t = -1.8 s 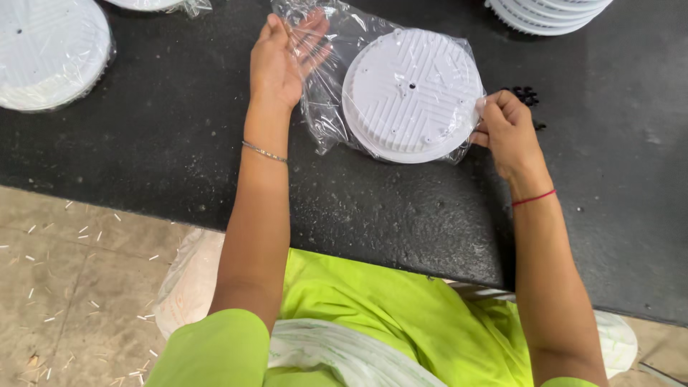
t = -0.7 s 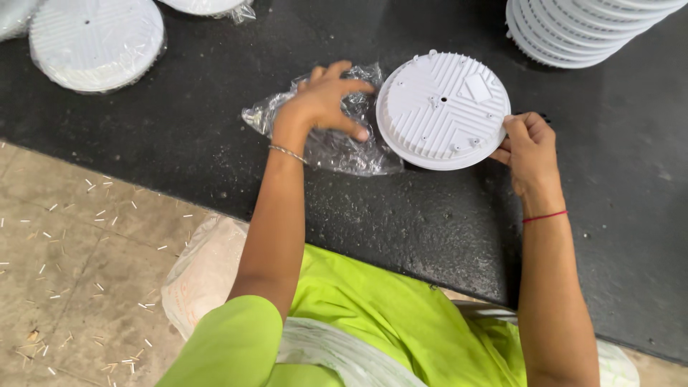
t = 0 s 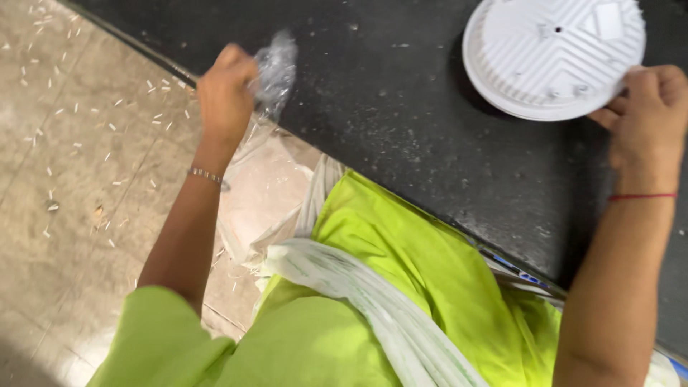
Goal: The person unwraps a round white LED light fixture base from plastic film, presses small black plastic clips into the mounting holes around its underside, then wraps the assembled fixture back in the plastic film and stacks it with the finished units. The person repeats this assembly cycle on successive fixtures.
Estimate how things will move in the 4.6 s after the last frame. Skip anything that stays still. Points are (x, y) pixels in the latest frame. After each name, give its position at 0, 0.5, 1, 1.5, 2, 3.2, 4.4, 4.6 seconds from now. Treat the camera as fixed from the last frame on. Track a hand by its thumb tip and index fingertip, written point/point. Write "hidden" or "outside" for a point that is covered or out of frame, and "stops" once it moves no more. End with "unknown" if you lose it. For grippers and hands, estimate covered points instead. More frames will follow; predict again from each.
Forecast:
round white ribbed fixture base: (554, 45) (550, 43) (546, 40) (529, 46) (506, 53) (518, 65) (534, 85) (534, 85)
small black clip: hidden hidden hidden hidden hidden outside (557, 67) (556, 67)
left hand: (248, 84)/(250, 82) (297, 212)/(291, 195) (289, 188)/(288, 181) outside outside outside (517, 8)/(523, 5) (516, 9)/(521, 6)
right hand: (636, 74)/(626, 78) (635, 73)/(623, 79) (611, 80)/(604, 83) (652, 80)/(644, 86) outside outside (564, 77)/(566, 55) (561, 79)/(563, 57)

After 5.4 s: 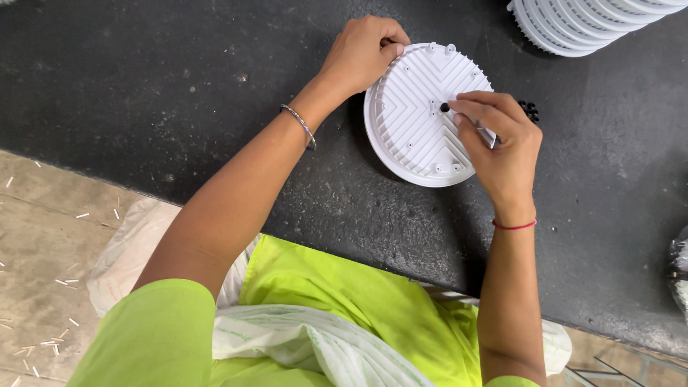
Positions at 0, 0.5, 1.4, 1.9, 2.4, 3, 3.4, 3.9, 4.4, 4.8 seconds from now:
round white ribbed fixture base: (427, 113) (425, 114) (432, 114) (448, 177) outside hidden hidden hidden hidden hidden
round white ribbed fixture base: hidden hidden hidden (431, 111) (431, 111) (431, 111) (431, 111) (431, 111) (450, 117) (449, 117)
small black clip: (445, 108) (444, 107) (442, 107) (460, 171) hidden hidden hidden hidden hidden hidden
left hand: (399, 48)/(403, 44) (399, 49)/(402, 45) (412, 13)/(407, 19) outside/(394, 1) outside outside outside/(384, 3) (372, 23)/(380, 13) (353, 86)/(382, 73) (355, 92)/(377, 85)
right hand: (460, 119)/(456, 104) (476, 124)/(446, 113) (506, 181)/(506, 154) (512, 215)/(493, 195) outside outside unknown

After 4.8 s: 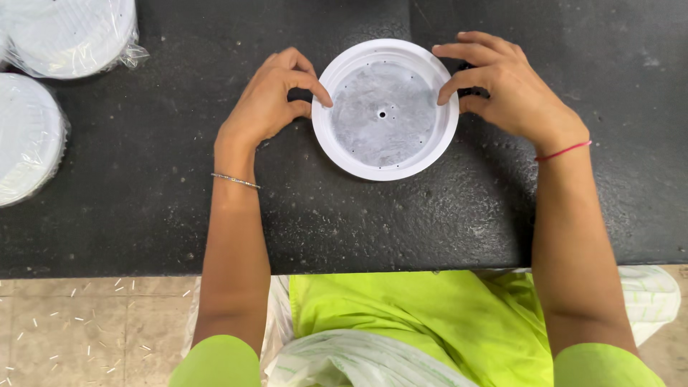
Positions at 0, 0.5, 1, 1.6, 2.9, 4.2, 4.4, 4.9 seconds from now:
round white ribbed fixture base: (385, 110) (386, 60) (379, 97) (371, 102) (372, 104) (383, 108) stops
small black clip: hidden hidden hidden hidden (506, 67) (404, 97) (403, 97) (397, 100)
left hand: (315, 118)/(328, 103) (309, 63)/(315, 49) (308, 68)/(315, 64) (310, 79)/(316, 70) (312, 81)/(315, 70) (334, 75)/(339, 65) (334, 76)/(339, 65) (333, 82)/(338, 76)
right hand: (457, 112)/(440, 102) (469, 52)/(462, 49) (451, 76)/(446, 64) (539, 42)/(537, 30) (513, 76)/(510, 57) (411, 105)/(404, 86) (413, 100)/(407, 79) (417, 104)/(403, 92)

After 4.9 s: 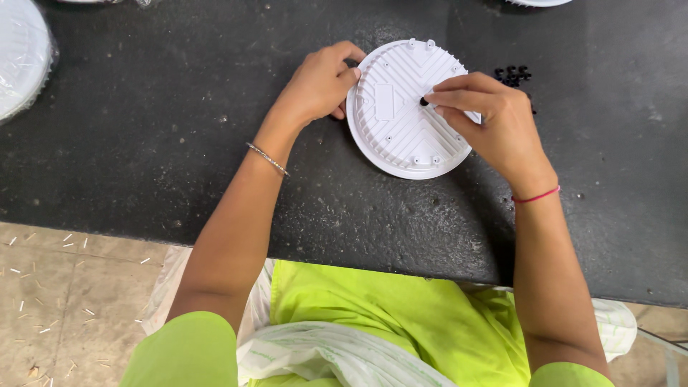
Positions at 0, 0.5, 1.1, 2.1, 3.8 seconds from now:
round white ribbed fixture base: (412, 109) (410, 110) (412, 109) (422, 13) hidden
small black clip: (424, 102) hidden hidden (399, 45) hidden
left hand: (358, 71)/(363, 65) (356, 74)/(360, 67) (357, 71)/(361, 67) outside outside
right hand: (442, 110)/(432, 96) (453, 118)/(426, 108) (448, 125)/(423, 109) (489, 77)/(488, 55) (575, 55)/(564, 45)

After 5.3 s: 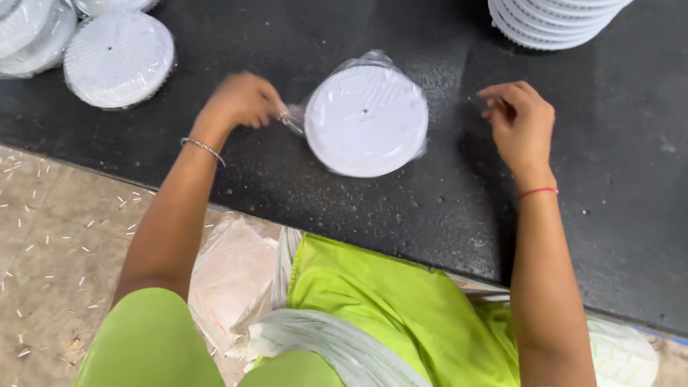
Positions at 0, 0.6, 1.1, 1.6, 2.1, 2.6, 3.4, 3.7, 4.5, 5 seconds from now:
plastic-wrapped white fixture bases: (365, 119) (387, 133) (412, 140) (419, 141) (412, 119) (411, 109) (398, 107) (397, 109) (397, 106) (396, 87)
left hand: (278, 104)/(274, 109) (375, 100)/(363, 75) (395, 96)/(390, 64) (430, 135)/(433, 96) (405, 146)/(423, 111) (418, 108)/(417, 104) (446, 91)/(443, 86) (336, 46)/(327, 40) (337, 59)/(350, 70) (370, 51)/(367, 16)
right hand: (496, 100)/(484, 95) (442, 107)/(434, 102) (477, 89)/(476, 102) (473, 101)/(454, 127) (443, 141)/(430, 79) (426, 139)/(430, 81) (448, 120)/(447, 101) (447, 117)/(444, 103) (467, 111)/(457, 107) (450, 126)/(441, 109)

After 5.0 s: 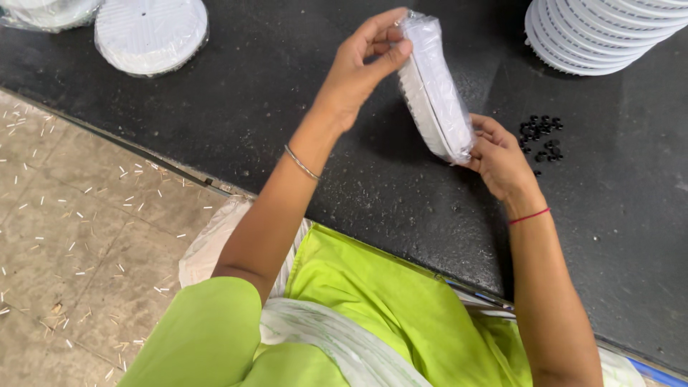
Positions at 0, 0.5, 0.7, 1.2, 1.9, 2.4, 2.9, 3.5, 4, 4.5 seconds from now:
plastic-wrapped white fixture bases: (435, 89) (500, 85) (504, 88) (503, 96) (475, 114) (436, 117) (420, 113) (417, 102) (413, 101) (414, 96)
left hand: (408, 52)/(408, 17) (508, 60)/(530, 26) (516, 85)/(537, 33) (490, 120)/(495, 100) (491, 86)/(498, 80) (456, 40)/(460, 33) (461, 120)/(469, 95) (438, 134)/(460, 108) (443, 126)/(446, 121) (447, 119)/(439, 106)
right hand: (470, 137)/(463, 119) (501, 118)/(541, 72) (513, 113)/(544, 74) (518, 113)/(527, 109) (522, 113)/(526, 110) (469, 141)/(483, 85) (471, 125)/(482, 105) (465, 138)/(474, 127) (469, 135)/(473, 138) (490, 136)/(489, 140)

